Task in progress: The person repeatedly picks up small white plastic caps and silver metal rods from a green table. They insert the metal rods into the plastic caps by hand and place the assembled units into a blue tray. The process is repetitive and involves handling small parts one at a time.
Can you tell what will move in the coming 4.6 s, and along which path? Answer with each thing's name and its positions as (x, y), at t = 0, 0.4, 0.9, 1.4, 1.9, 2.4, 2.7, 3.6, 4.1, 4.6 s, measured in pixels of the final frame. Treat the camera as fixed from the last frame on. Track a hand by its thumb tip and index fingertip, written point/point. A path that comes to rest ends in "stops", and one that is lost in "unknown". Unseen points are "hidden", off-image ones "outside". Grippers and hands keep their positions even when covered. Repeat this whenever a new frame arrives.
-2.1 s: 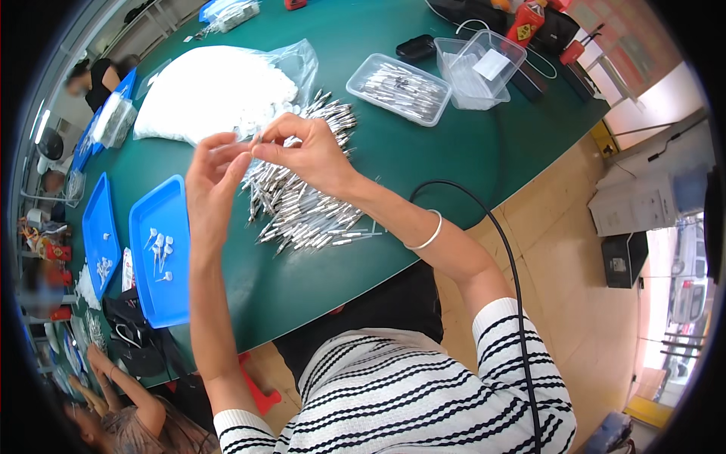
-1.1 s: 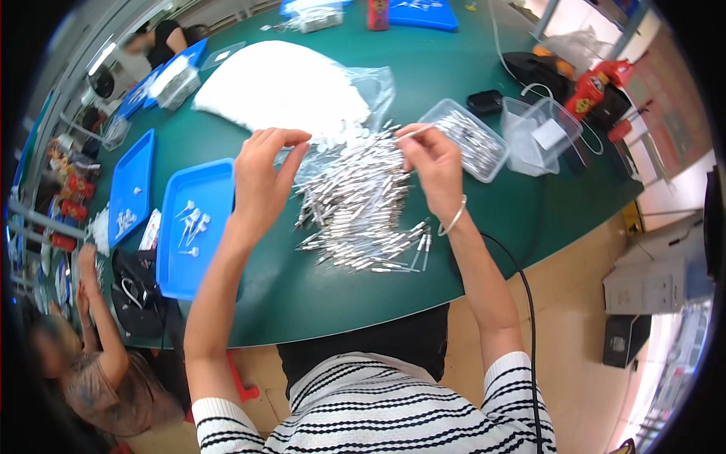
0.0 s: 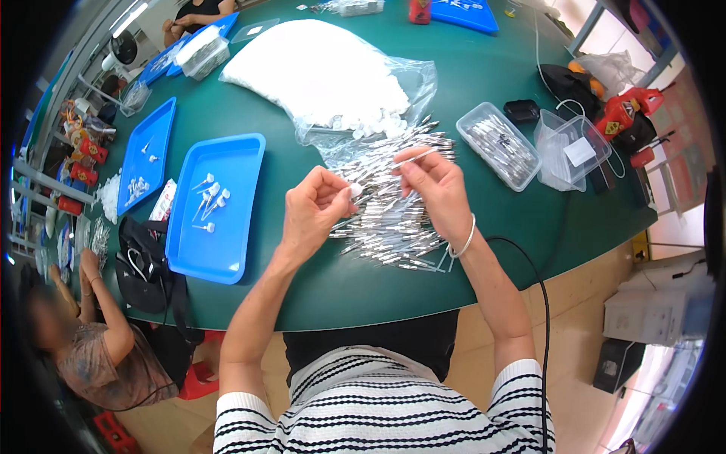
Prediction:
silver metal rod: (411, 160) (378, 177) (380, 183) (381, 184) (379, 186) (379, 188) (377, 188) stops
left hand: (347, 189)/(345, 187) (355, 199)/(350, 185) (353, 205)/(353, 182) (343, 198)/(348, 181) stops
right hand: (404, 167)/(394, 161) (373, 184)/(364, 178) (374, 191)/(366, 184) (374, 190)/(365, 181) (369, 192)/(365, 183) (367, 193)/(367, 186) (366, 195)/(367, 186) stops

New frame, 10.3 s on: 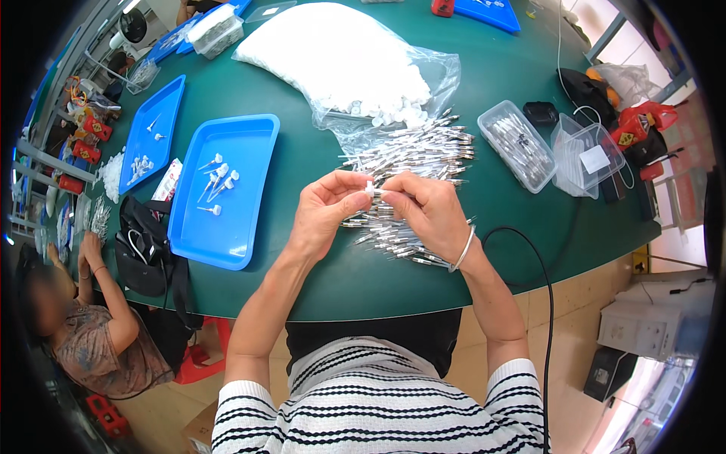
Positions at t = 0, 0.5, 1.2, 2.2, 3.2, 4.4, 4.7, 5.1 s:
small white plastic cap: (371, 191) (370, 193) (376, 201) (379, 189) (377, 195) (372, 201) (376, 205) (383, 204)
left hand: (363, 194)/(366, 181) (365, 198)/(365, 184) (375, 214)/(371, 195) (372, 201)/(362, 189) (366, 198)/(359, 194) (364, 200)/(359, 196) (369, 203)/(366, 201) (369, 202)/(370, 199)
right hand: (385, 197)/(388, 197) (384, 198)/(389, 200) (384, 203)/(374, 204) (382, 200)/(381, 188) (383, 202)/(382, 189) (376, 216)/(375, 193) (379, 219)/(375, 197) (389, 213)/(379, 197)

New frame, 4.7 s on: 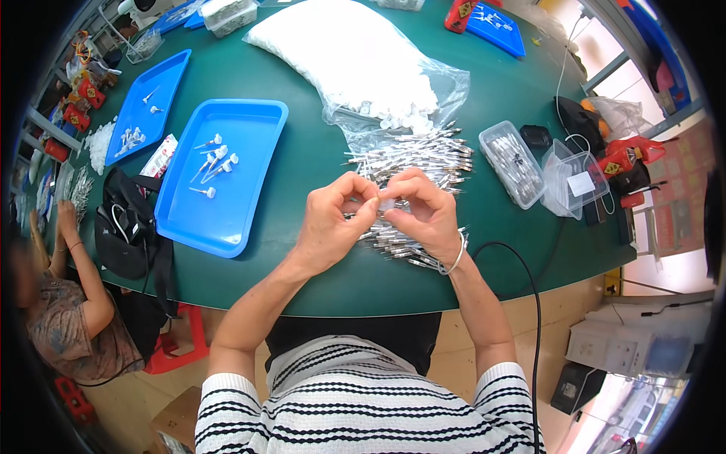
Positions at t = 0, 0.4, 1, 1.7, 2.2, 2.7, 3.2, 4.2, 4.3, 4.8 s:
small white plastic cap: (385, 204) (392, 203) (386, 198) (386, 192) (384, 194) (386, 196) (386, 201) (258, 128) (225, 127) (236, 144)
left hand: (377, 202)/(374, 199) (379, 200)/(380, 198) (374, 193)/(373, 193) (379, 196)/(369, 190) (373, 194)/(371, 193) (371, 189)/(373, 193) (378, 212)/(388, 193) (262, 136)/(253, 124) (227, 131)/(220, 119) (348, 161)/(343, 148)
right hand: (386, 218)/(385, 196) (398, 213)/(390, 197) (391, 207)/(385, 190) (391, 204)/(391, 192) (388, 203)/(386, 194) (389, 205)/(386, 199) (391, 207)/(386, 202) (427, 171)/(420, 154) (437, 162)/(431, 149) (464, 152)/(457, 141)

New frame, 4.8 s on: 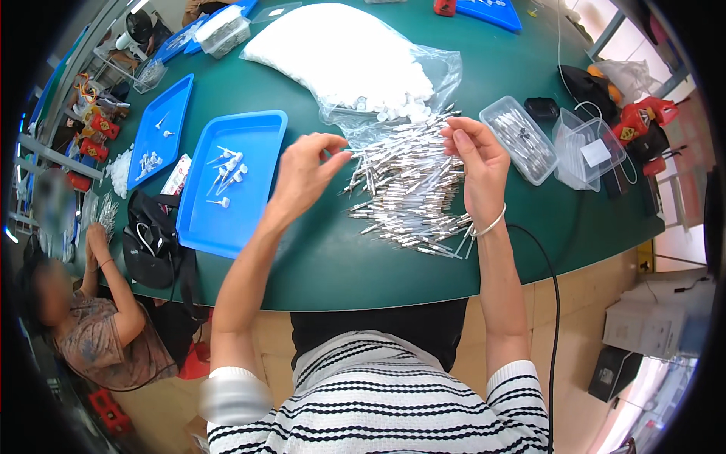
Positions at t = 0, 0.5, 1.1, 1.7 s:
silver metal rod: hidden hidden (442, 142) (425, 146)
left hand: (347, 157)/(342, 145) (356, 147)/(349, 151) (380, 119)/(374, 115) (380, 163)/(379, 151)
right hand: (457, 131)/(449, 122) (405, 164)/(398, 150) (439, 135)/(437, 140) (425, 150)/(415, 142)

